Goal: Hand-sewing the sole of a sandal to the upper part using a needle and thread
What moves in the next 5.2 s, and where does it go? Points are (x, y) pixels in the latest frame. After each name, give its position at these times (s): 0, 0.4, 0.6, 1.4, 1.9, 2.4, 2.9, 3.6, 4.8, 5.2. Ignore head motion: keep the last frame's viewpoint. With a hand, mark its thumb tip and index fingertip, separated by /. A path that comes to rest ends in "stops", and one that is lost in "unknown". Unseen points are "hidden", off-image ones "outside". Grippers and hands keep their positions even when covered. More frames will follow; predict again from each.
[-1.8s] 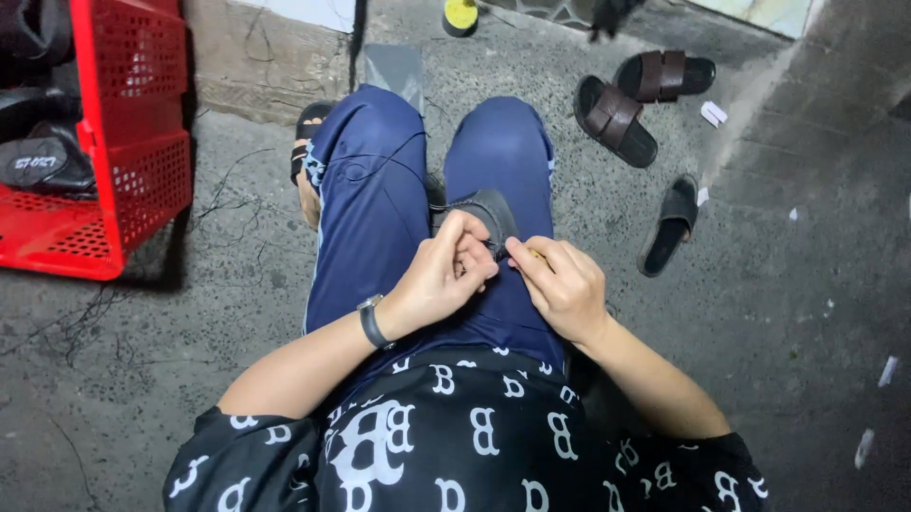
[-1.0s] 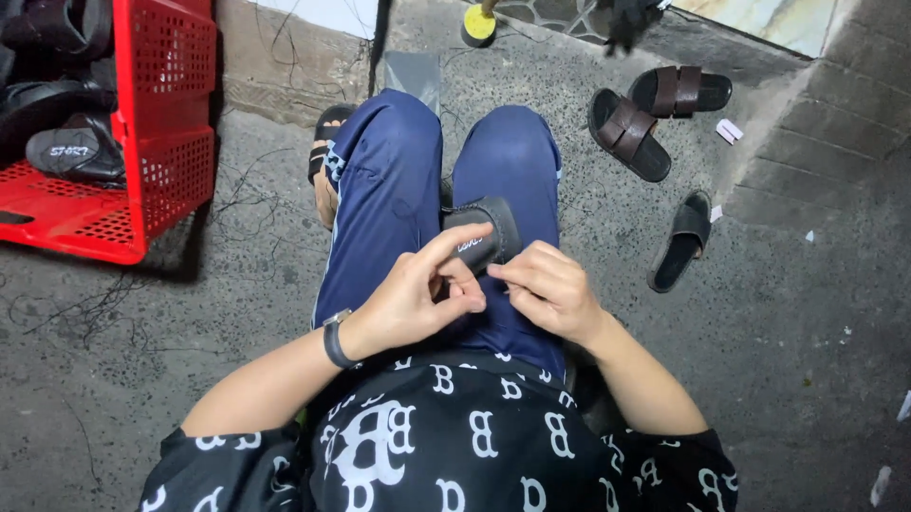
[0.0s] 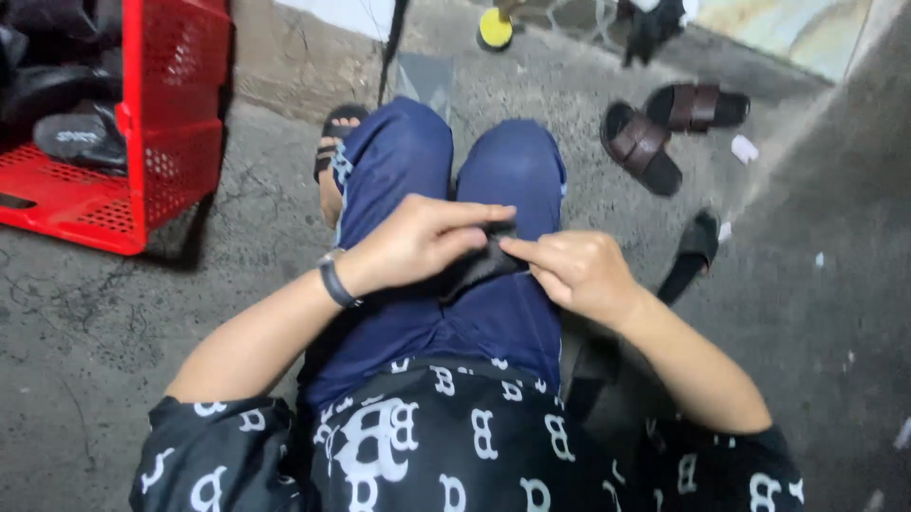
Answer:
black leather SPORT sandal: (481, 259) (477, 244) (484, 234) (474, 228) (490, 239) (497, 232) (487, 252) (491, 243) (490, 249) (485, 236)
wooden-handled sewing awl: (655, 288) (522, 255) (520, 256) (536, 281) (544, 294) hidden hidden (563, 271) (506, 263) (519, 267)
thin dark sewing thread: (478, 240) (427, 226) (435, 233) (469, 267) (485, 284) (453, 258) (418, 231) hidden (420, 224) (538, 269)
left hand: (481, 247)/(491, 236) (395, 170)/(388, 157) (496, 269)/(496, 230) (503, 269)/(516, 246) (482, 291)/(502, 228) (516, 263)/(519, 242) (287, 169)/(303, 115) (480, 268)/(481, 264) (482, 266)/(478, 250) (507, 275)/(522, 251)
right hand: (531, 260)/(504, 241) (541, 272)/(514, 242) (544, 273)/(515, 244) (575, 287)/(550, 256) (519, 289)/(508, 284) (665, 402)/(674, 406) (830, 276)/(830, 255) (536, 281)/(534, 234) (525, 272)/(502, 247) (622, 314)/(574, 263)

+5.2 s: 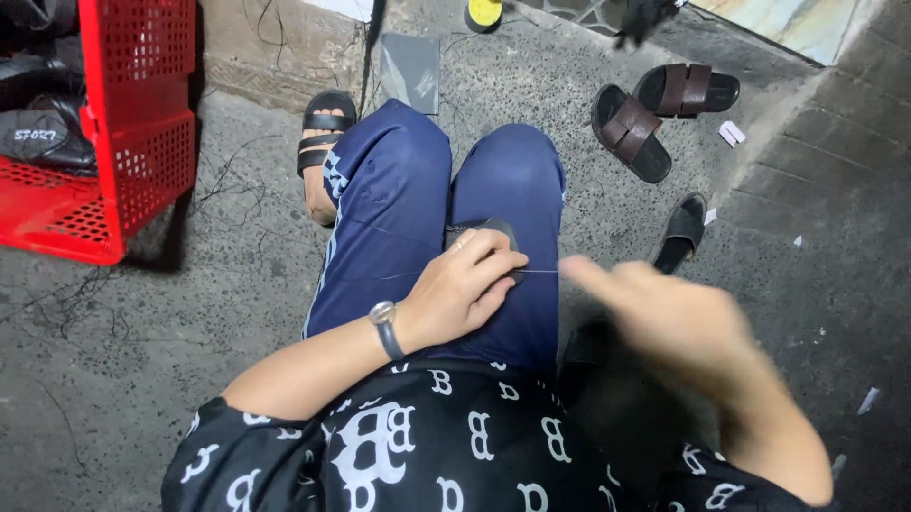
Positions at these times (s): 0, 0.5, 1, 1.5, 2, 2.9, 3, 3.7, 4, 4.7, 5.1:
black leather SPORT sandal: (484, 242) (486, 243) (483, 254) (487, 248) (503, 254) (481, 248) (485, 251) (477, 246) (489, 243) (475, 236) (481, 246)
wooden-handled sewing awl: (519, 270) (536, 276) (554, 281) (559, 285) hidden hidden hidden (513, 261) (506, 260) (584, 268) (563, 279)
thin dark sewing thread: (538, 270) (478, 298) (534, 279) (446, 295) (464, 302) (524, 295) hidden hidden hidden hidden (464, 284)
left hand: (508, 282)/(523, 258) (495, 321)/(511, 248) (446, 304)/(464, 221) (447, 319)/(478, 246) (477, 324)/(508, 258) (474, 289)/(462, 309) (471, 271)/(480, 290) (472, 269)/(468, 242) (506, 278)/(482, 239) (497, 270)/(510, 246) (475, 296)/(491, 232)
right hand: (624, 316)/(576, 264) (512, 292)/(498, 285) (514, 300)/(531, 265) (538, 292)/(522, 300) (535, 310)/(534, 307) (530, 265)/(504, 244) (530, 261)/(501, 248) (545, 267)/(506, 247) (528, 264)/(507, 248) (637, 296)/(583, 250) (528, 279)/(518, 292)

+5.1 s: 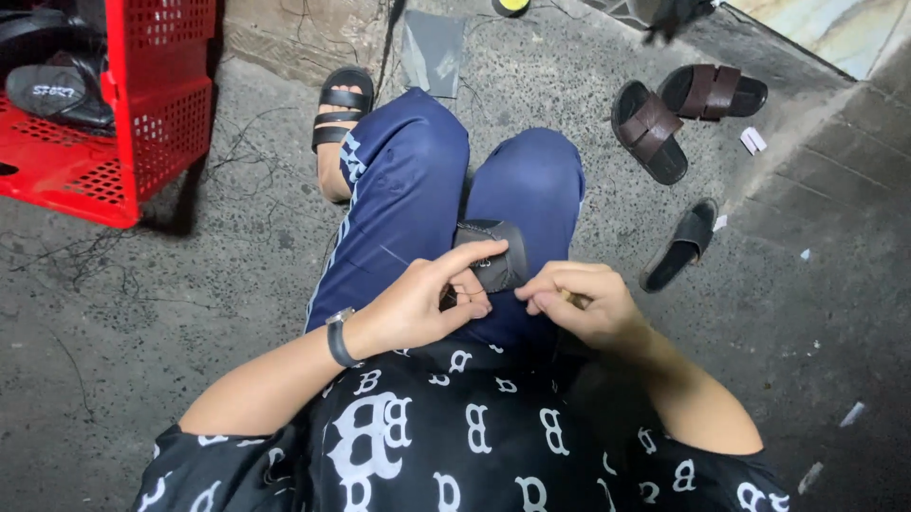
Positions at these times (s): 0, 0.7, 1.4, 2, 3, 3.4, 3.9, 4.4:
black leather SPORT sandal: (490, 256) (478, 266) (496, 263) (485, 264) (485, 262) (435, 239) (488, 266) (512, 277)
wooden-handled sewing awl: (572, 297) (849, 295) (578, 273) hidden (508, 269) hidden hidden hidden
thin dark sewing thread: (470, 293) hidden hidden (518, 291) (379, 289) (318, 288) stops
left hand: (481, 308)/(502, 244) (341, 189)/(327, 196) (479, 258)/(488, 277) (469, 241)/(474, 250) (502, 291)/(491, 248) (523, 316)/(527, 282) (515, 340)/(501, 338) (543, 327)/(557, 310)
right hand: (536, 294)/(525, 307) (875, 277)/(827, 270) (537, 277)/(529, 247) (532, 264)/(520, 262) (533, 268)/(516, 264) (537, 308)/(530, 299) (530, 314)/(529, 292) (573, 342)/(548, 312)

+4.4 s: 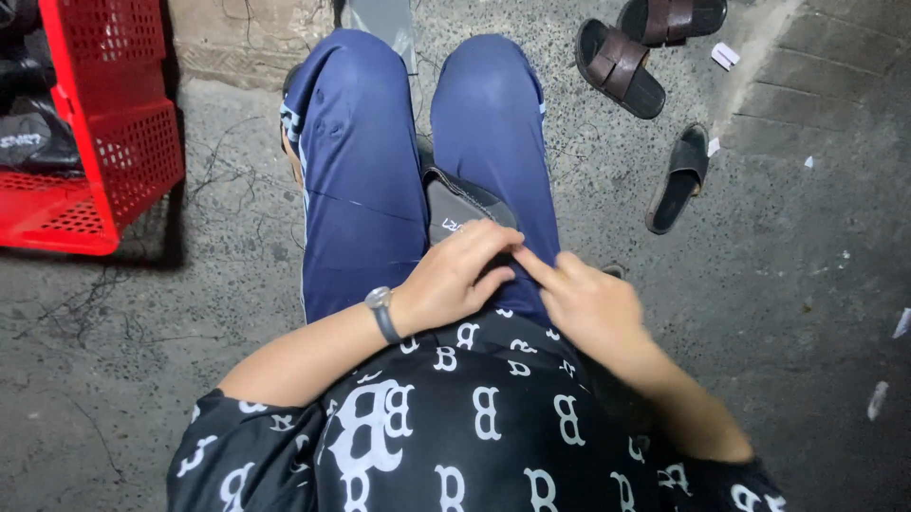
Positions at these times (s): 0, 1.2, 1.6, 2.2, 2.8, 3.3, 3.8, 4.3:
black leather SPORT sandal: (467, 213) (461, 223) (437, 218) (440, 217) (431, 202) (424, 202) (434, 200) (427, 194)
wooden-handled sewing awl: hidden hidden hidden hidden (483, 238) (491, 242) (499, 247) (508, 251)
thin dark sewing thread: (363, 209) (460, 274) hidden hidden (303, 191) (303, 191) (317, 210) (302, 203)
left hand: (513, 264)/(523, 242) (456, 286)/(460, 221) (278, 98)/(263, 90) (457, 244)/(479, 223) (458, 245)/(454, 215) (468, 271)/(448, 272) (460, 254)/(447, 223) (455, 258)/(456, 197)
right hand: (551, 278)/(518, 250) (476, 274)/(467, 270) (798, 206)/(762, 223) (499, 240)/(480, 217) (515, 253)/(481, 231) (489, 246)/(479, 229) (485, 251)/(475, 231) (480, 257)/(473, 248)

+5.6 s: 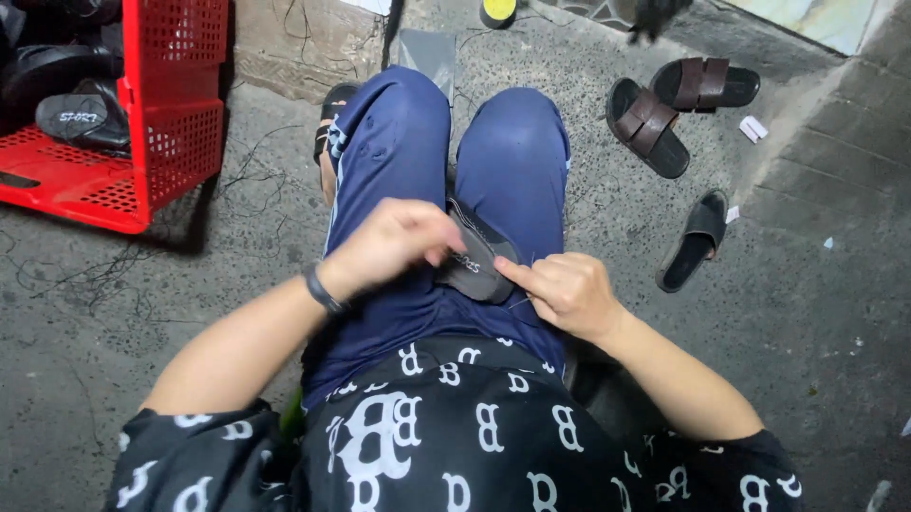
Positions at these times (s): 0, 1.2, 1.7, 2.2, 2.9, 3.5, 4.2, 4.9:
black leather SPORT sandal: (475, 259) (462, 227) (468, 224) (474, 231) (471, 242) (478, 247) (467, 237) (437, 187)
wooden-handled sewing awl: hidden hidden hidden (530, 288) (783, 309) (652, 283) (509, 255) hidden
thin dark sewing thread: (518, 303) (358, 180) (373, 211) (474, 277) (718, 265) (526, 220) (408, 219) hidden
left hand: (451, 232)/(460, 247) (485, 297)/(469, 297) (496, 269)/(513, 245) (479, 299)/(495, 242) (420, 224)/(409, 227) (461, 258)/(471, 271) (405, 210)/(409, 184) (475, 266)/(485, 251)
right hand: (531, 272)/(497, 254) (511, 272)/(502, 252) (580, 291)/(532, 255) (499, 291)/(490, 284) (882, 275)/(876, 285) (522, 265)/(492, 253) (538, 260)/(509, 249) (498, 298)/(493, 282)

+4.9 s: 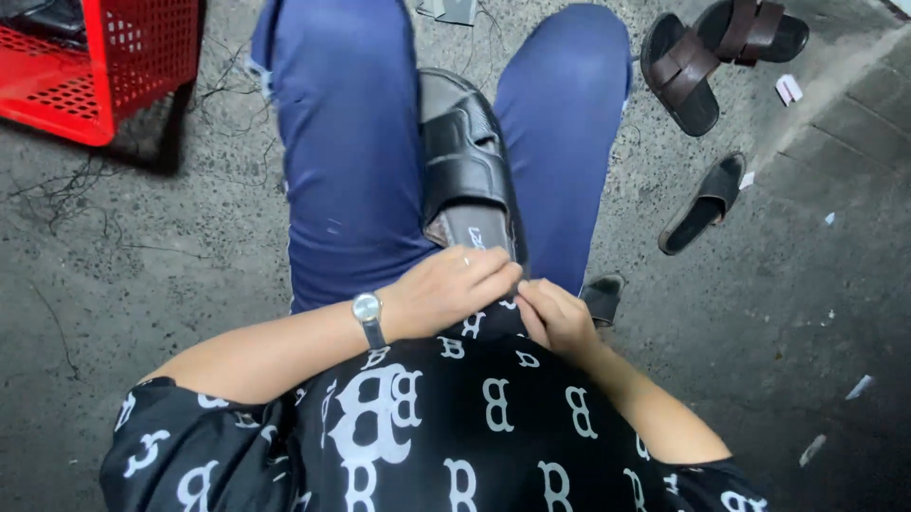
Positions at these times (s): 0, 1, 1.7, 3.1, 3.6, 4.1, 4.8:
black leather SPORT sandal: (467, 178) (492, 239) (491, 279) (528, 235) (473, 169) (586, 151) (505, 134)
thin dark sewing thread: hidden (540, 305) hidden hidden hidden hidden (370, 224)
left hand: (505, 281)/(519, 265) (516, 303)/(527, 286) (456, 306)/(436, 294) unknown
right hand: (517, 300)/(514, 284) (618, 353)/(574, 299) (560, 363)/(560, 354) (512, 264)/(517, 212) (466, 269)/(482, 212) (614, 295)/(612, 277) (552, 290)/(535, 260)

